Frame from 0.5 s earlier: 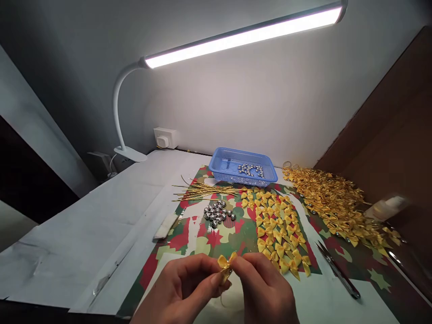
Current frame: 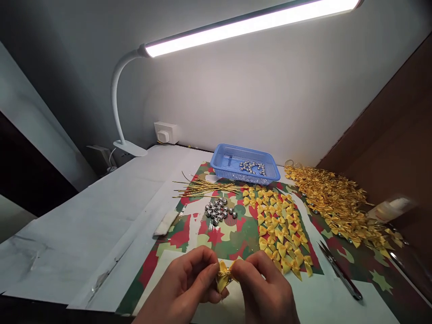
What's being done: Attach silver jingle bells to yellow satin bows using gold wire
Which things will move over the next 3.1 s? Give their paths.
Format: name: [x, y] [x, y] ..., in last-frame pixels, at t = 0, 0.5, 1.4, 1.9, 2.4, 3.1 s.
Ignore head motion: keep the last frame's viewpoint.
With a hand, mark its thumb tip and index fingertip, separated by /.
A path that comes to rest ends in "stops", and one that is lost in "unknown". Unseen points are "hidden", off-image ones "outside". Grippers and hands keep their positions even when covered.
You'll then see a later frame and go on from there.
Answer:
yellow satin bow with gold wire: [224, 274] [224, 274] [227, 268] [218, 278] [226, 277] [213, 263]
left hand: [226, 261]/[220, 280] [225, 257]/[218, 280] [224, 261]/[217, 290] [214, 259]/[207, 288] [216, 260]/[206, 287] [208, 247]/[197, 258]
right hand: [241, 270]/[234, 282] [240, 269]/[237, 290] [268, 240]/[260, 248] [352, 232]/[353, 240] [364, 240]/[370, 251] [384, 264]/[378, 267]

